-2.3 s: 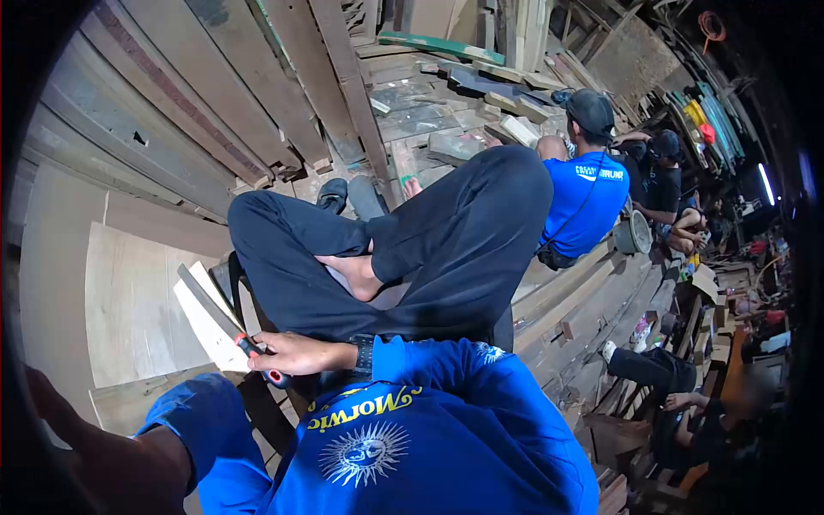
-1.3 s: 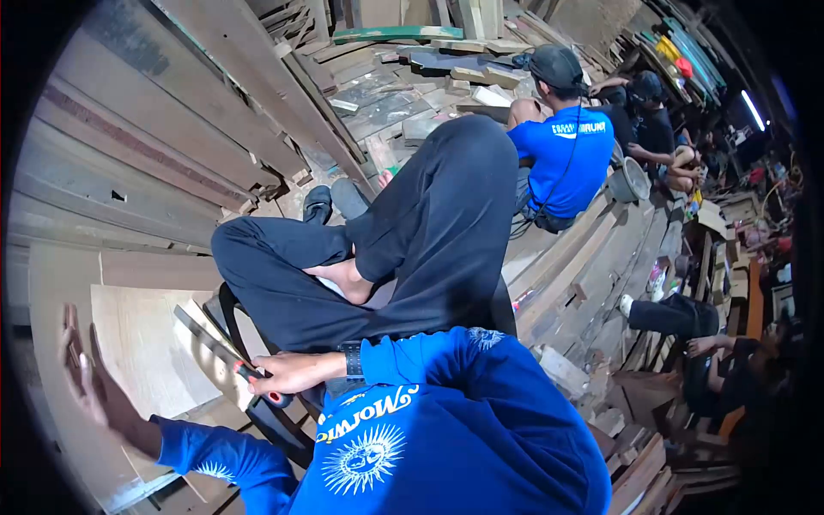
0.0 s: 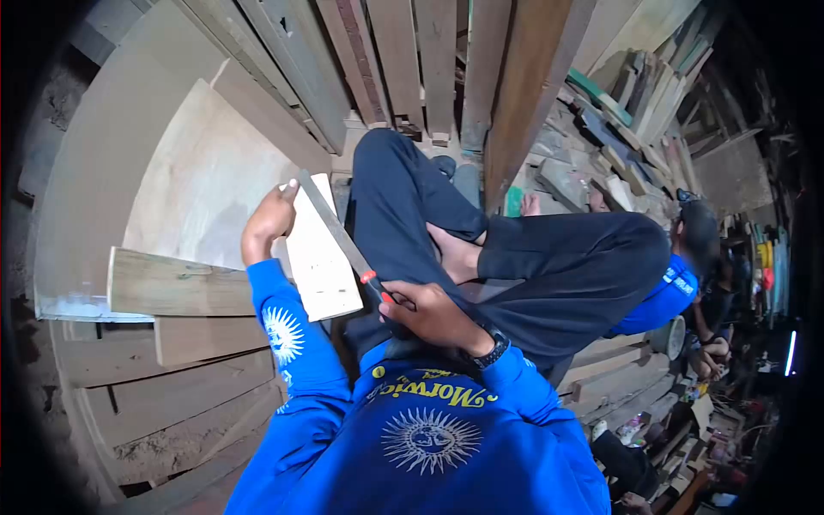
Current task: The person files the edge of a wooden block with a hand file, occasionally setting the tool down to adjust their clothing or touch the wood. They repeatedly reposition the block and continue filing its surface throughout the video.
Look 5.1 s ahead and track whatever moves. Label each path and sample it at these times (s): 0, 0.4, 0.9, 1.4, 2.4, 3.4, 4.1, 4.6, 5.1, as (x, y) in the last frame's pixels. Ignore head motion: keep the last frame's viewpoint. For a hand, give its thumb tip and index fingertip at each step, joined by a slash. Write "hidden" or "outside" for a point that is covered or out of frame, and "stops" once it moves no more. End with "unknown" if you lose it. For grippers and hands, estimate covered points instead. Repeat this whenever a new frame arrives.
pale wooden block: (319, 251) (323, 249) (322, 251) (322, 250) (324, 250) (335, 228) stops
hand file with red and black handle: (352, 255) (385, 243) (352, 237) (359, 234) (347, 202) (346, 181) stops
left hand: (295, 174)/(295, 194) (294, 176)/(292, 192) (291, 176)/(293, 198) (296, 172)/(297, 195) (313, 168)/(313, 177) (305, 158)/(298, 173) (305, 159)/(305, 164) stops
right hand: (383, 304)/(376, 287) (411, 287)/(411, 288) (373, 285)/(381, 277) (378, 282)/(384, 262) (449, 196)/(431, 198) (402, 410)/(368, 407) (450, 451)/(416, 410) (446, 449)/(407, 408) (413, 356)/(398, 352)

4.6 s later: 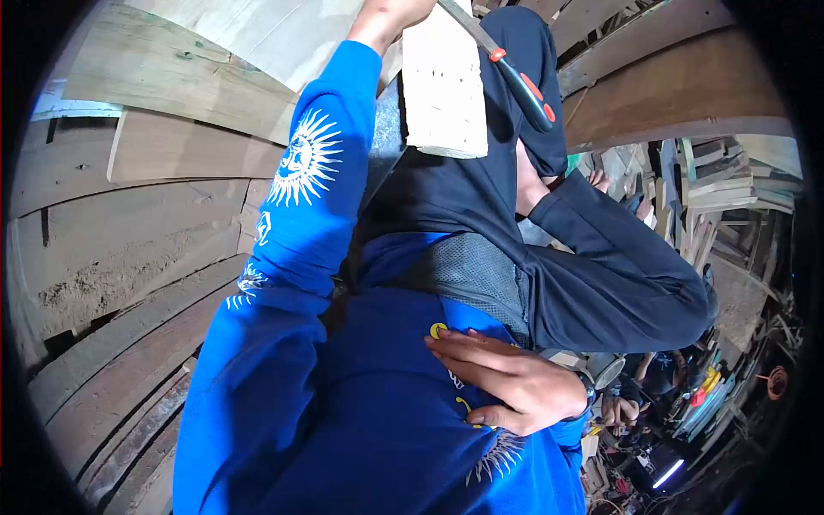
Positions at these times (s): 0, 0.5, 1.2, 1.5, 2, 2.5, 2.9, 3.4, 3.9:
pale wooden block: (444, 75) (445, 77) (439, 74) (430, 74) (432, 74) (424, 73) (416, 72) (411, 69) (399, 66)
hand file with red and black handle: (480, 36) (481, 36) (480, 37) (473, 36) (476, 38) (468, 37) (459, 33) (454, 32) (441, 30)
left hand: outside outside outside outside outside outside/(436, 5) outside/(430, 1) outside outside
right hand: (466, 421)/(439, 353) (452, 277)/(438, 264) (451, 273)/(432, 269) (445, 270)/(437, 261) (536, 200)/(519, 209) (582, 210)/(581, 203) (591, 216)/(585, 204) (585, 209)/(582, 213) (558, 208)/(556, 204)

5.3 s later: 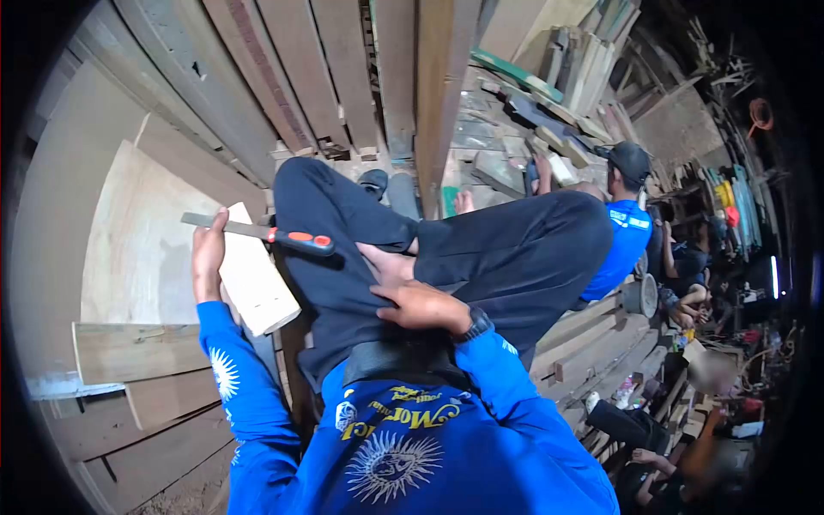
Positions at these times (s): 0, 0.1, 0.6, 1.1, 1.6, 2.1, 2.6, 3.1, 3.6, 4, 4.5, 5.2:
pale wooden block: (254, 273) (253, 273) (246, 279) (247, 281) (252, 278) (253, 277) (253, 279) (252, 285) (255, 284) (256, 286) (248, 283) (241, 284)
hand file with red and black handle: (255, 230) (257, 232) (260, 238) (258, 237) (263, 237) (265, 237) (266, 241) (265, 246) (429, 194) (468, 215) (311, 252) (269, 270)
left hand: (225, 205)/(227, 215) (227, 207)/(226, 217) (230, 204)/(229, 210) (228, 205)/(233, 214) (232, 206)/(238, 209) (233, 204)/(238, 211) (236, 206)/(238, 208) (241, 203)/(239, 208) (232, 215)/(219, 202) (229, 219)/(205, 210) (221, 244)/(227, 238) (220, 244)/(218, 233)
right hand: (385, 308)/(380, 284) (440, 288)/(440, 257) (461, 335)/(462, 314) (497, 308)/(501, 301) (493, 312)/(497, 307) (523, 300)/(525, 295) (487, 311)/(490, 305) (288, 292)/(304, 263) (426, 267)/(432, 274) (442, 276)/(451, 284) (336, 293)/(339, 284) (308, 303)/(308, 290)

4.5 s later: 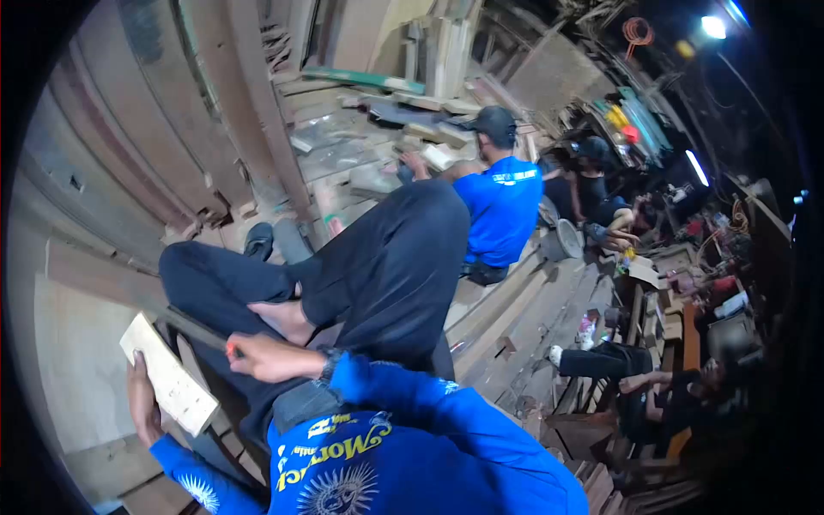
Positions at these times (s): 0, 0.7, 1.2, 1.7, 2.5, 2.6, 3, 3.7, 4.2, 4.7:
hand file with red and black handle: (200, 332) (177, 360) (178, 358) (172, 346) (206, 294) (214, 287) (156, 362) (166, 371) stops
left hand: (135, 349)/(140, 341) (136, 348)/(132, 338) (136, 345)/(129, 337) (137, 351)/(137, 339) (137, 344)/(142, 334) (137, 342)/(144, 333) (120, 339)/(143, 339) (141, 341)/(153, 343) stops
right hand: (233, 361)/(234, 353) (219, 377)/(216, 366) (214, 375)/(214, 366) (211, 374)/(216, 366) (225, 338)/(236, 337) (231, 331)/(243, 333) (185, 372)/(187, 359) (331, 227)/(353, 167) (229, 277)/(224, 271) (223, 230)/(207, 216)

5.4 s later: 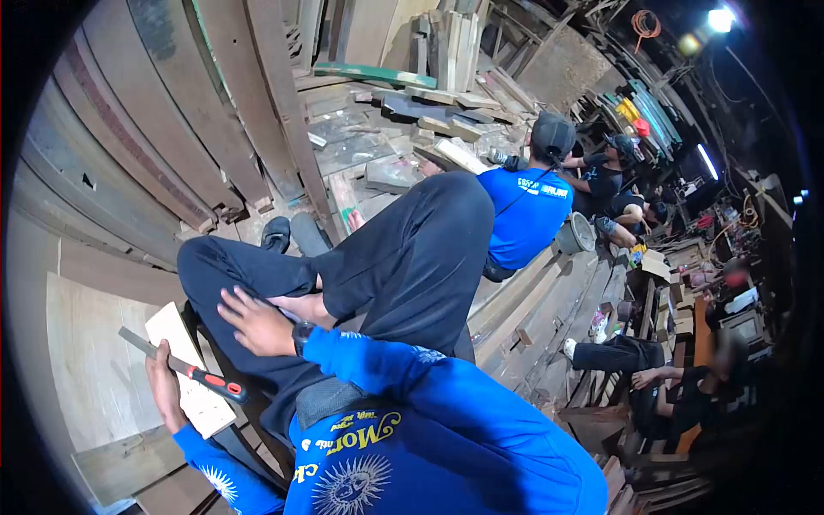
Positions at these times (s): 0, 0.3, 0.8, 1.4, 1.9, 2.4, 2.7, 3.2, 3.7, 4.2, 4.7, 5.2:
hand file with red and black handle: (180, 366) (179, 365) (179, 365) (180, 367) (204, 347) (200, 342) (191, 329) (190, 332) (192, 351) (210, 350) stops
left hand: (160, 336)/(168, 339) (160, 335)/(167, 344) (160, 336)/(169, 344) (155, 333)/(166, 338) (158, 336)/(156, 328) stops
right hand: (240, 332)/(223, 304) (258, 355)/(245, 340) (215, 317)/(206, 299) (204, 388)/(197, 361) (245, 362)/(222, 343) (246, 362)/(215, 341) (235, 356)/(202, 334) (236, 352)/(199, 327) (238, 363)/(202, 343) (260, 342)/(260, 351) (307, 393)/(305, 395) (304, 376)/(306, 380)

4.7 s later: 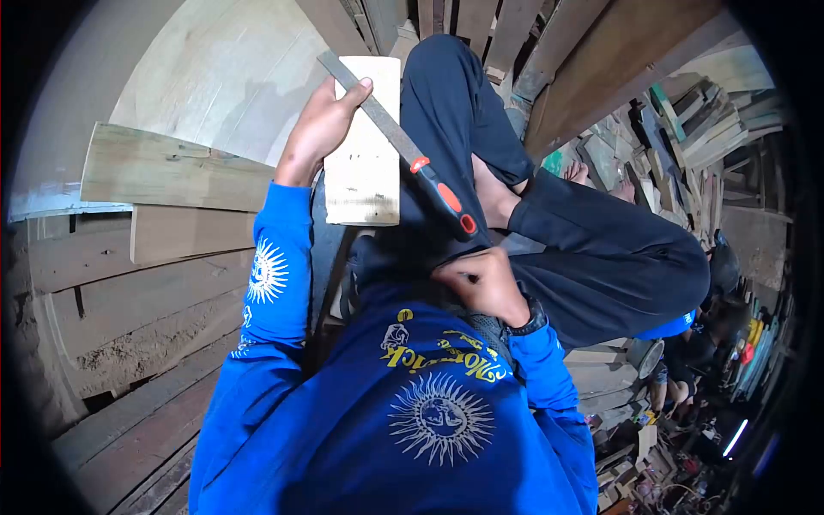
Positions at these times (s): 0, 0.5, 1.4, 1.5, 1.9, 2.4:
right hand: (451, 270)/(445, 269) (468, 255)/(463, 259) (454, 311)/(439, 286) (457, 312)/(439, 288) (471, 314)/(442, 284) (465, 315)/(440, 274)

